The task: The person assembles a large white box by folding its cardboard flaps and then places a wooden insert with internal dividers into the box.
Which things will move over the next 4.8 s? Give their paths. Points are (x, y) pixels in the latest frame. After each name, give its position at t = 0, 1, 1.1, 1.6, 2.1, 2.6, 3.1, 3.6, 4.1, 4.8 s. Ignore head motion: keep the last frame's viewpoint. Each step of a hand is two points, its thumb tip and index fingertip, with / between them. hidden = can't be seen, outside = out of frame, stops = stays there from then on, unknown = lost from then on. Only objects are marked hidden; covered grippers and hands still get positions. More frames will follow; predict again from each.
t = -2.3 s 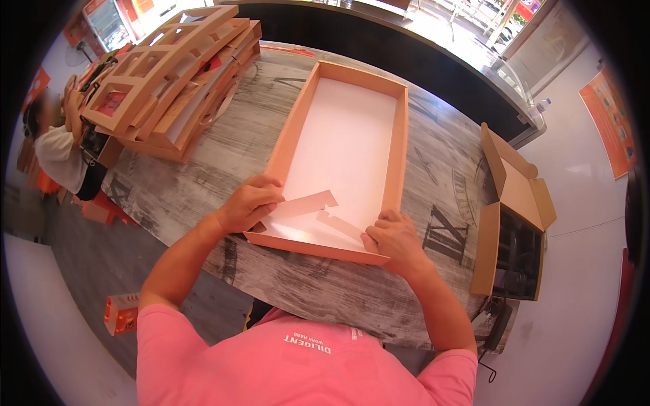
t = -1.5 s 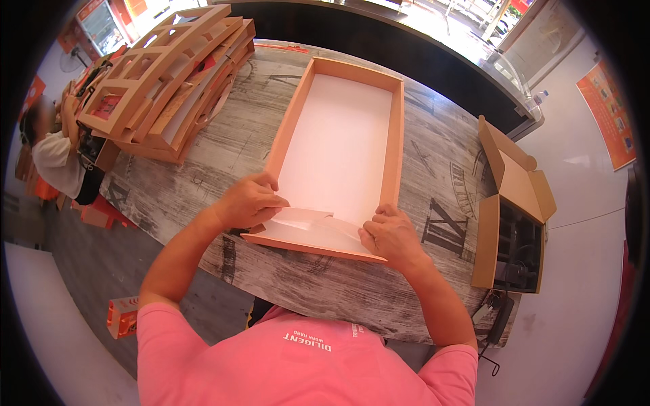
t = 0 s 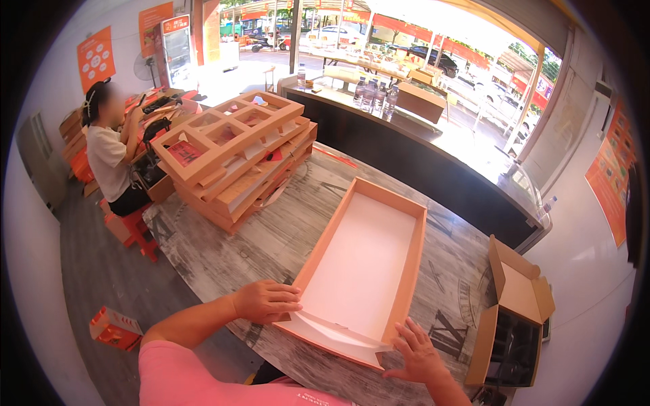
large cardboard box tray with white bottom: (355, 269) (362, 261) (362, 260) (362, 260) (361, 258) (361, 258) (362, 258) (362, 259) (359, 260) (336, 262)
left hand: (288, 313)/(300, 308) (296, 308)/(283, 302) (297, 307)/(285, 301) (301, 301)/(291, 297) (301, 299)/(293, 293) (310, 316)/(310, 307) (334, 332)/(330, 319) (335, 333)/(327, 323) (314, 343)/(323, 324) (308, 302)/(306, 288)
right hand: (386, 369)/(395, 343) (386, 352)/(395, 340) (387, 350)/(394, 339) (387, 348)/(401, 327) (383, 347)/(387, 334) (382, 345)/(384, 333) (347, 335)/(352, 325) (347, 336)/(351, 331) (359, 338)/(359, 332) (393, 336)/(403, 319)

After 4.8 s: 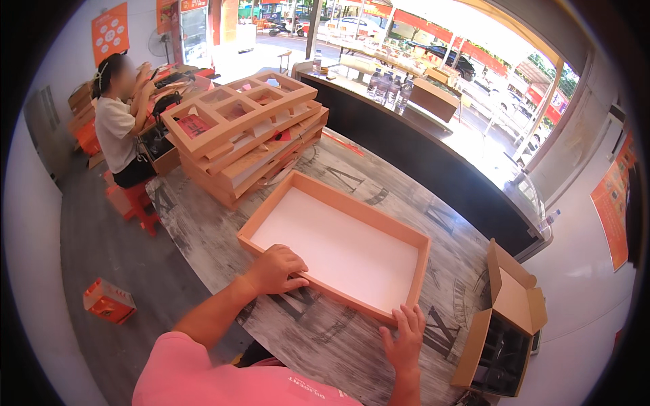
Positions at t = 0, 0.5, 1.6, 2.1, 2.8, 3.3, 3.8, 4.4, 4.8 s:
large cardboard box tray with white bottom: (335, 247) (337, 250) (345, 251) (356, 254) (353, 252) (350, 251) (349, 247) stops
brown divider insert with six openings: (238, 107) (238, 107) (297, 81) (341, 239) (354, 252) (352, 252) (348, 248) (350, 250) (361, 216)
left hand: (304, 285)/(303, 270) (248, 177)/(243, 155) (237, 147)/(244, 123) (255, 263)/(279, 248) (290, 264)/(296, 250) (295, 264)/(299, 238) (314, 228)/(313, 199) (320, 220)/(314, 195) (262, 152)/(274, 134)
right hand: (384, 328)/(396, 312) (390, 329)/(398, 316) (393, 328)/(402, 316) (396, 325)/(411, 312) (402, 327)/(410, 318) (394, 326)/(406, 314) (377, 320)/(386, 301) (380, 318)/(386, 304) (384, 320)/(389, 310)

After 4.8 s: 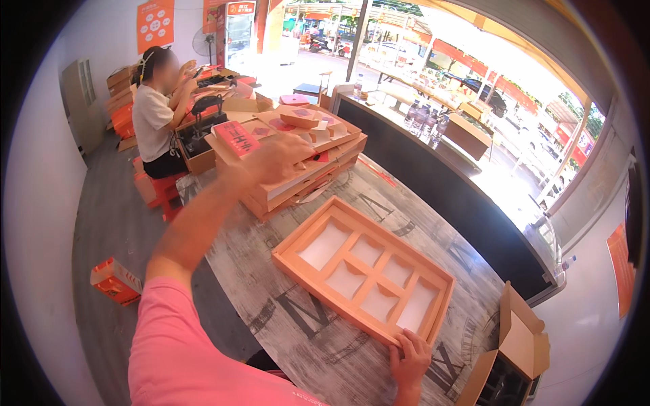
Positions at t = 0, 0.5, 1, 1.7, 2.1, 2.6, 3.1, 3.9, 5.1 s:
large cardboard box tray with white bottom: (366, 272) (365, 271) (365, 272) (387, 263) (378, 244) stops
small red and kraft printed carton: (237, 140) (239, 142) (253, 116) (350, 282) (367, 297) (368, 308) (372, 324) (369, 333) (355, 335)
left hand: (300, 169)/(314, 153) (233, 164)/(263, 148) (250, 143)/(270, 106) (329, 239)/(363, 238) (361, 250)/(384, 263) (355, 261)/(382, 276) (376, 294)/(384, 287) (382, 304)/(384, 291) (381, 302)/(387, 302)
right hand: (393, 348)/(400, 338) (393, 346)/(399, 338) (394, 347)/(399, 338) (399, 327)/(404, 321) (407, 314)/(416, 304) (385, 316)/(399, 294) (391, 324)/(405, 301) (398, 316)/(402, 312) (393, 318)/(395, 314)

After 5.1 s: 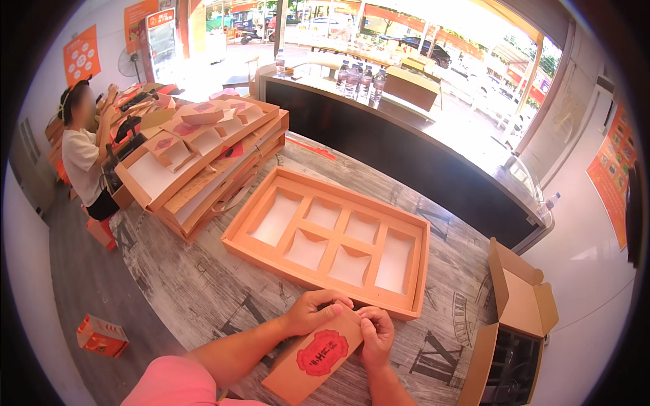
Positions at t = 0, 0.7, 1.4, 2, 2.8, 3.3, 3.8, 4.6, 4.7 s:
small red and kraft printed carton: (317, 355) (323, 354) (342, 359) (354, 309) (335, 340) (335, 345) (329, 352) (332, 357) (330, 358)
left hand: (340, 309)/(349, 306) (336, 301)/(348, 303) (334, 318)/(350, 305) (337, 333)/(336, 289) (335, 321)/(338, 302) (336, 310)/(337, 297) (342, 317)/(344, 302) (348, 320)/(352, 317) (347, 320)/(351, 317)
right hand: (362, 322)/(363, 318) (354, 329)/(362, 315) (369, 316)/(362, 311) (378, 323)/(358, 307) (355, 333)/(367, 306) (363, 326)/(375, 311) (363, 324)/(366, 322) (373, 321)/(375, 323) (373, 321)/(374, 323)

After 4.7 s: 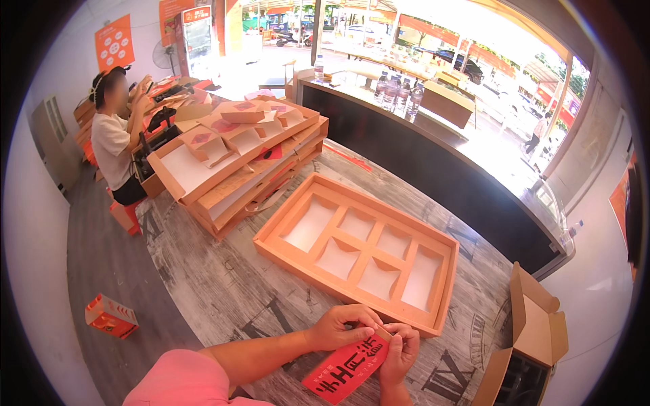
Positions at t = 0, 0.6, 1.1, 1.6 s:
small red and kraft printed carton: (348, 367) (349, 367) (349, 366) (351, 339)
left hand: (371, 332)/(375, 329) (372, 334)/(375, 331) (372, 330)/(375, 329) (338, 290)/(350, 290)
right hand: (395, 335)/(395, 337) (397, 337)/(392, 339) (391, 346)/(387, 335) (376, 364)/(350, 336)

